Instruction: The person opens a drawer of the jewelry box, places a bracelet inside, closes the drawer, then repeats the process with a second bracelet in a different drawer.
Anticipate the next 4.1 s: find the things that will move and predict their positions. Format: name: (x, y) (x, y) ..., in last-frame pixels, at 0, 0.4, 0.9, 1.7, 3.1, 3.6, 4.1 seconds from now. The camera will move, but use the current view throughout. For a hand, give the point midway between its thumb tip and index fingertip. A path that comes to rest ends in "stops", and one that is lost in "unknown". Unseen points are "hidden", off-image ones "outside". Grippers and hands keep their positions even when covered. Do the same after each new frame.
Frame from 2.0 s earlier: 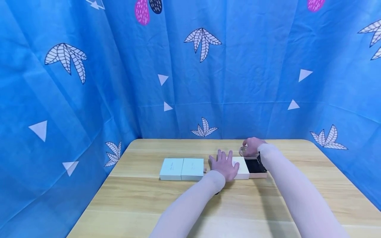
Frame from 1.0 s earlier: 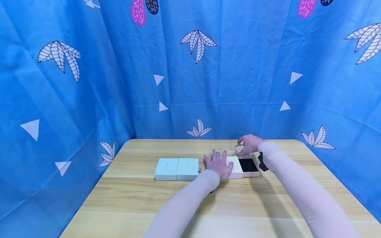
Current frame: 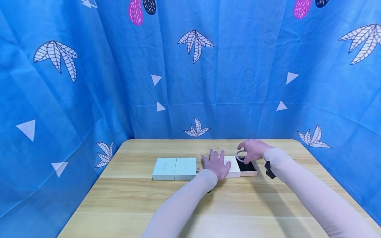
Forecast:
pale bangle bracelet: (242, 156) (243, 160) (243, 163) stops
right hand: (239, 157) (240, 160) (240, 162) (238, 164) (250, 164) stops

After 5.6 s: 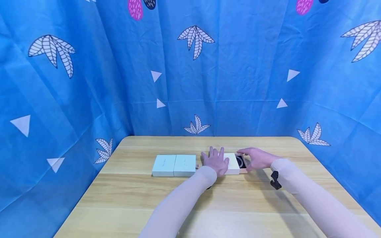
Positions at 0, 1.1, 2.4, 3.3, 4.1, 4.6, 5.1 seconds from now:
right hand: (240, 161) (236, 162) (234, 159) (232, 160) (234, 157) (232, 157) (231, 160)

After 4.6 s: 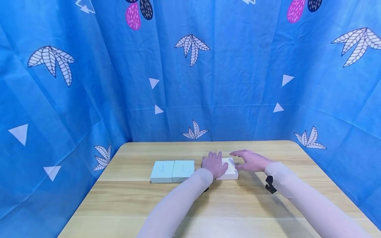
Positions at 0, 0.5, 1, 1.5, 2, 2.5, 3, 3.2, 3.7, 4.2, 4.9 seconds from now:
pale pink jewelry box: (227, 169) (227, 169) (226, 168) (227, 169) (225, 168) (219, 168) (215, 169) (213, 170) (208, 171) stops
left hand: (222, 157) (225, 161) (222, 166) (221, 165) (220, 165) (214, 165) (210, 166) (208, 166) (204, 167) (201, 168) (201, 169)
right hand: (230, 161) (229, 164) (229, 166) (228, 166) (227, 166) (221, 166) (217, 166) (215, 167) (210, 169) stops

